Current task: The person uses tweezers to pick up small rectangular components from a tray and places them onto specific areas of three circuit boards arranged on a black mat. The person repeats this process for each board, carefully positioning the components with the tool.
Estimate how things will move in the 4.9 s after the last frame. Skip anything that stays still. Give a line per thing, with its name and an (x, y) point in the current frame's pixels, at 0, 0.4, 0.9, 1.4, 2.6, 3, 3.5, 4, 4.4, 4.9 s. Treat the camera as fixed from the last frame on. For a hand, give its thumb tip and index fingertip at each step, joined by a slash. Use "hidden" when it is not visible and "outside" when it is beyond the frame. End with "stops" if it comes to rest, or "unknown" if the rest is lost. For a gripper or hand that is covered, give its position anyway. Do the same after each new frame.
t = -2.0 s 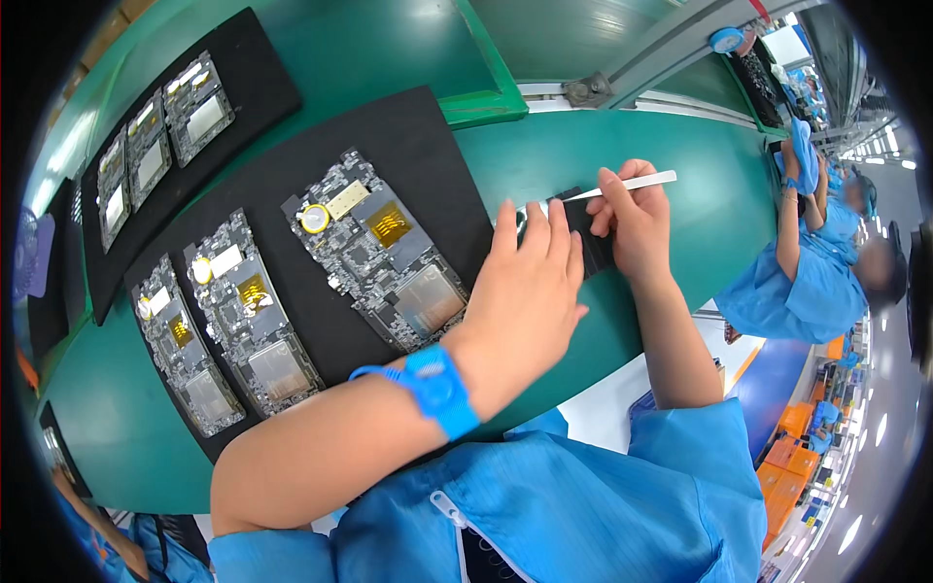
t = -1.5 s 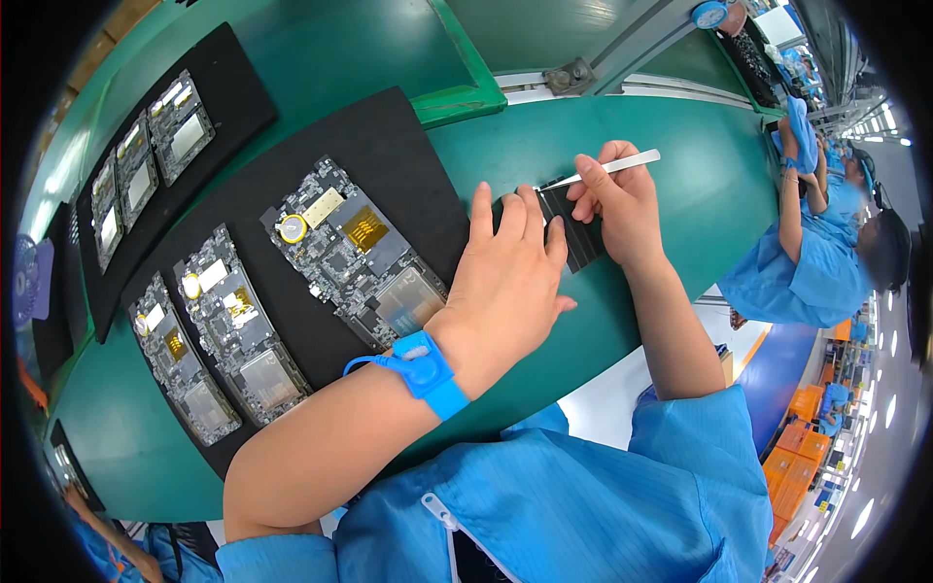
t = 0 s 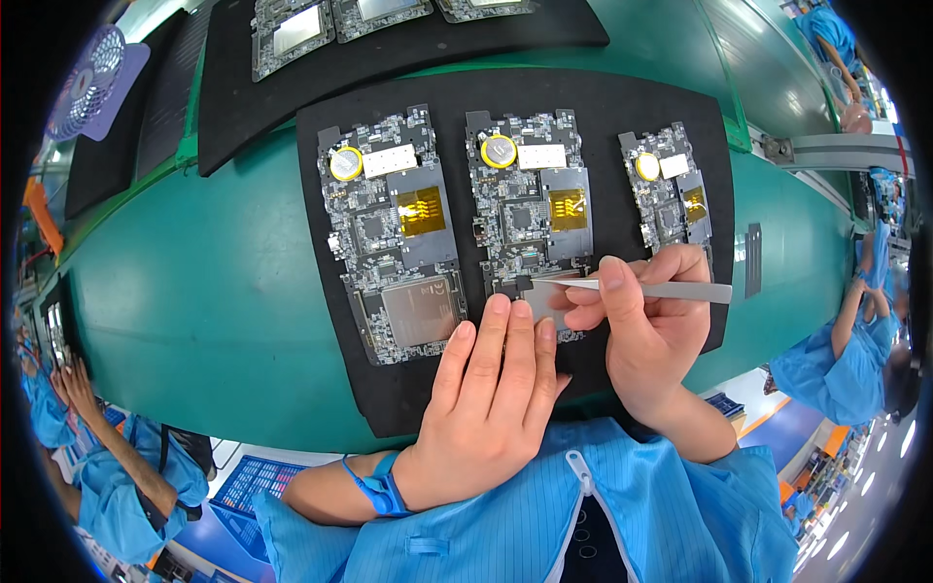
metal tweezers: (636, 289) (637, 290) (615, 319) (578, 358) (799, 285) (770, 233) (769, 232) (796, 252) (545, 220) (506, 218)
small black sticker: hidden hidden hidden hidden hidden hidden hidden (753, 237) (415, 288) (405, 286)
left hand: (550, 379)/(537, 329) (546, 382)/(542, 327) (534, 390)/(532, 336) (525, 383)/(521, 333) (565, 419)/(583, 345) (715, 312)/(733, 257) (717, 315)/(731, 252) (700, 394)/(720, 329) (475, 379)/(447, 325) (483, 373)/(458, 323)
right hand: (603, 270)/(636, 271) (600, 268)/(632, 270) (570, 305)/(599, 322) (527, 334)/(562, 344) (796, 266)/(795, 271) (771, 217)/(769, 224) (767, 218)/(767, 225) (801, 236)/(799, 237) (505, 200)/(543, 199) (460, 205)/(500, 198)

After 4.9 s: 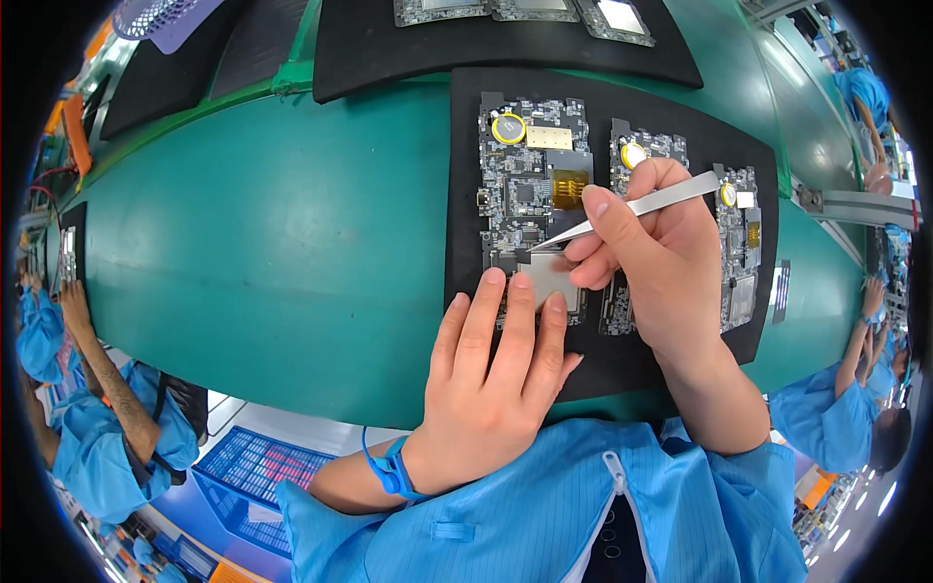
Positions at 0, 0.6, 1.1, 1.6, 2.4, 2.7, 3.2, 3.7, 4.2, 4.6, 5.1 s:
metal tweezers: (627, 213) (627, 214) (630, 217) (628, 271) (781, 314) (782, 274) (829, 199) (811, 243) (794, 276) (795, 280) (812, 289)
black foam mat with three circuit boards: (627, 233) (627, 233) (627, 233) (627, 233) (627, 233) (620, 244) (662, 159) outside stops
left hand: (560, 357)/(554, 303) (556, 357)/(555, 302) (553, 365)/(557, 305) (550, 372)/(556, 310) (531, 372)/(542, 295) (464, 376)/(440, 317) (428, 332)/(384, 216) (281, 61)/(272, 22) (738, 333)/(763, 293) (735, 336)/(760, 296) (738, 345)/(765, 301)
right hand: (594, 193)/(619, 196) (592, 194)/(617, 197) (587, 203)/(618, 204) (567, 253)/(609, 255) (782, 280)/(788, 271) (770, 277)/(761, 267) (795, 200)/(790, 179) (745, 20)/(719, 36) (798, 261)/(787, 268) (794, 263)/(785, 269) (818, 278)/(811, 278)

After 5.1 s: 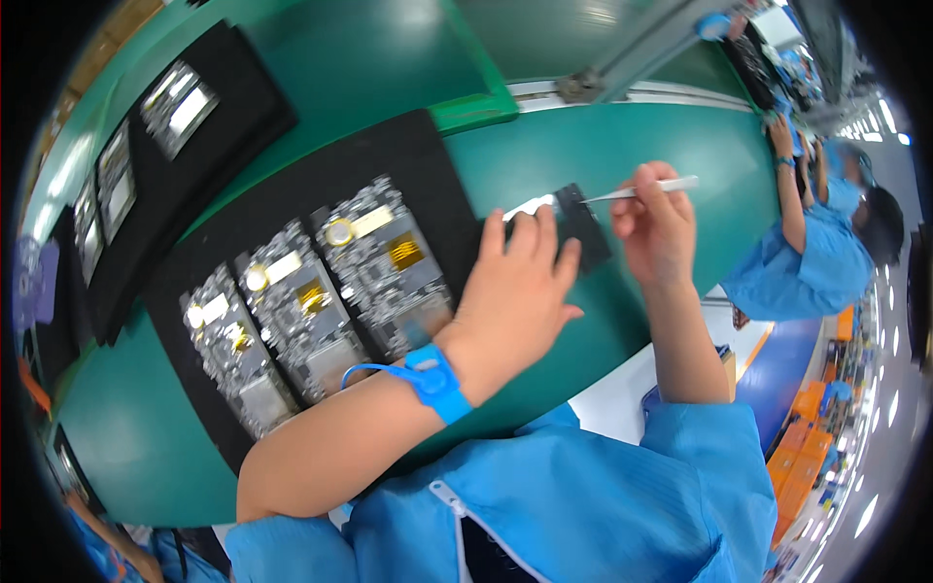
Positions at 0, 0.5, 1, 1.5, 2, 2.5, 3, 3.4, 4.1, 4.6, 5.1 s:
metal tweezers: (641, 189) (499, 273) (495, 274) (503, 300) (490, 343) (628, 210) (632, 213) (654, 219) (414, 340) (411, 347) (416, 348)
left hand: (570, 316)/(575, 248) (462, 412)/(437, 356) (461, 407)/(438, 360) (458, 413)/(440, 359) (453, 417)/(432, 360) (571, 327)/(572, 258) (580, 311)/(572, 241) (589, 320)/(580, 247) (397, 433)/(368, 393) unknown
right hand: (641, 170)/(633, 176) (475, 259)/(497, 254) (468, 259)/(497, 259) (468, 291)/(505, 284) (459, 336)/(489, 327) (622, 190)/(628, 197) (625, 192)/(632, 198) (654, 200)/(658, 206) (386, 328)/(426, 319) (383, 333)/(422, 331) (384, 337)/(420, 335)

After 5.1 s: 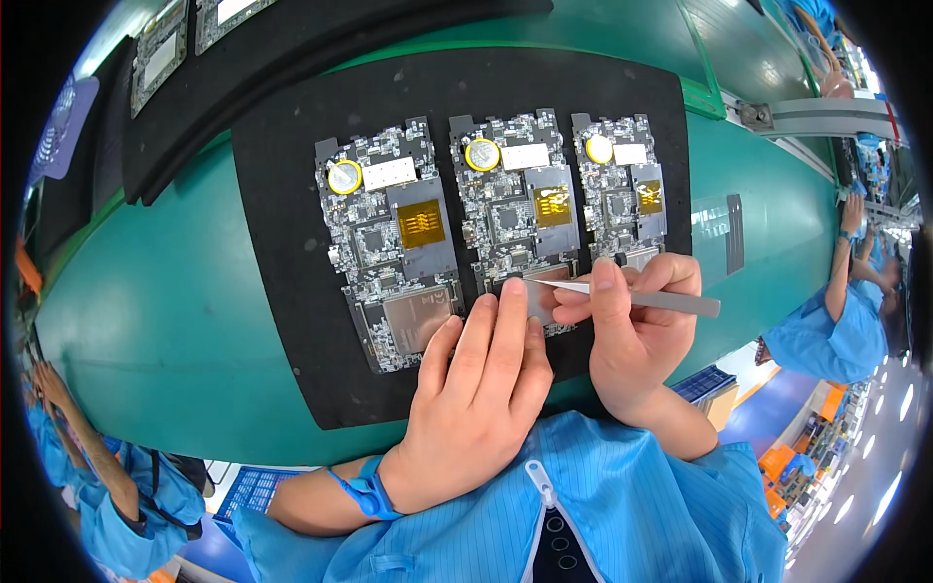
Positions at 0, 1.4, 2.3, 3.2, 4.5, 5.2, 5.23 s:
metal tweezers: (627, 294) (556, 357) (762, 257) (750, 224) (530, 284) (530, 296) (531, 296)
left hand: (530, 366)/(525, 336) (515, 377)/(512, 332) (526, 350)/(528, 315) (692, 295)/(715, 244) (480, 376)/(450, 326) stops
right hand: (594, 272)/(630, 282) (514, 330)/(551, 352) (757, 237)/(755, 239) (748, 208)/(748, 214) (490, 268)/(531, 260) (486, 275)/(529, 281) (485, 276)/(528, 282)

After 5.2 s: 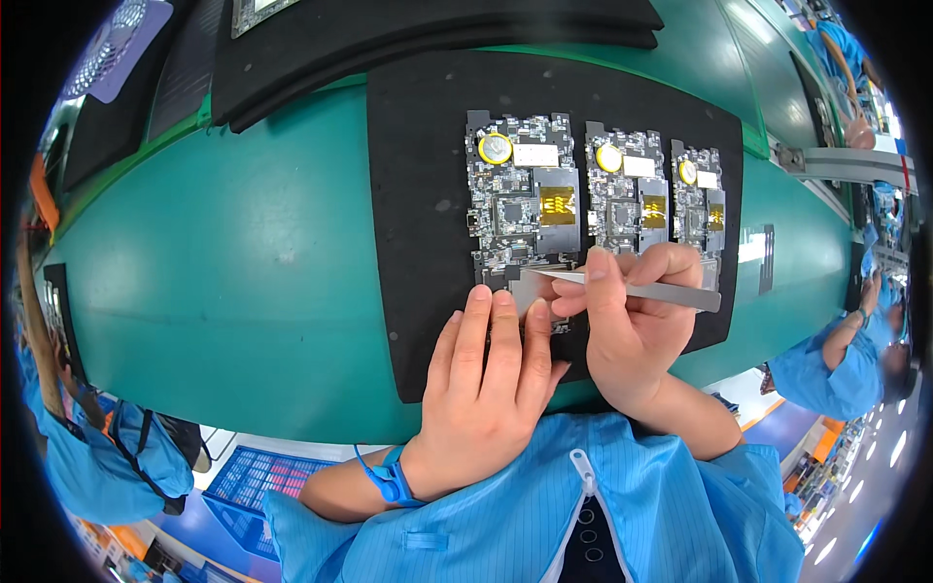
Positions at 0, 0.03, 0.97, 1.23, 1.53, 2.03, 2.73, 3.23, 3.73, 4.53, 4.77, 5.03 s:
metal tweezers: (624, 286) (624, 286) (606, 297) (596, 307) (609, 312) (603, 300) (794, 292) (796, 290) (766, 179) (659, 16) (683, 64) (738, 4)
black foam mat with three circuit boards: (569, 222) (569, 222) (569, 222) (569, 222) (569, 222) (569, 222) (569, 222) (607, 274) outside outside (447, 7) (502, 93)
left hand: (550, 361)/(535, 312) (549, 361)/(535, 312) (540, 368)/(528, 315) (535, 366)/(525, 317) (531, 368)/(526, 317) (527, 365)/(531, 309) (406, 384)/(372, 329) (433, 445)/(390, 394) (179, 133)/(168, 87) (227, 79)/(209, 65) (233, 136)/(214, 103) (300, 223)/(262, 163)
right hand: (588, 263)/(622, 273) (587, 263)/(622, 273) (566, 278)/(597, 295) (546, 287)/(575, 305) (557, 287)/(586, 304) (546, 280)/(567, 284) (789, 269)/(779, 249) (760, 309)/(772, 286) outside (635, 20)/(628, 26) (660, 108)/(651, 86) (715, 5)/(713, 14)

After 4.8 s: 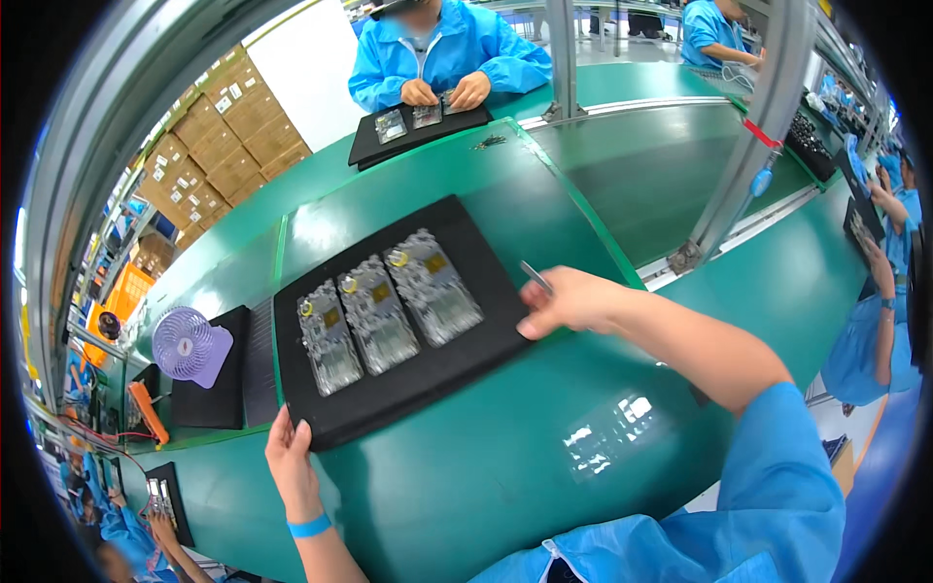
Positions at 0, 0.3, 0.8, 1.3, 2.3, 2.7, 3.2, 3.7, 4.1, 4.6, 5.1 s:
metal tweezers: (536, 278) (567, 158) hidden hidden (642, 520) (637, 488) (647, 434) (631, 394) (617, 398) (589, 384) (576, 397)
black foam mat with three circuit boards: (394, 318) (453, 358) (463, 371) (483, 425) (472, 410) stops
thin black wire: hidden hidden hidden hidden hidden (576, 498) (538, 470) (569, 428) (567, 424) (548, 412) (548, 407)
left hand: (302, 426)/(286, 404) (343, 471)/(320, 441) (352, 473)/(326, 441) (395, 538)/(363, 506) (578, 509)/(585, 482) (568, 503)/(566, 500) (555, 474)/(550, 476) (555, 437)/(552, 440) (556, 435)/(550, 433) (541, 421)/(538, 422) (534, 416)/(532, 421)
right hand: (524, 335)/(532, 307) (552, 181)/(560, 186) (513, 138)/(526, 132) (501, 128)/(507, 126) (605, 504)/(602, 498) (588, 500)/(585, 488) (596, 470)/(590, 452) (591, 427)/(583, 401) (585, 425)/(580, 417) (594, 398)/(597, 378) (606, 403)/(590, 390)

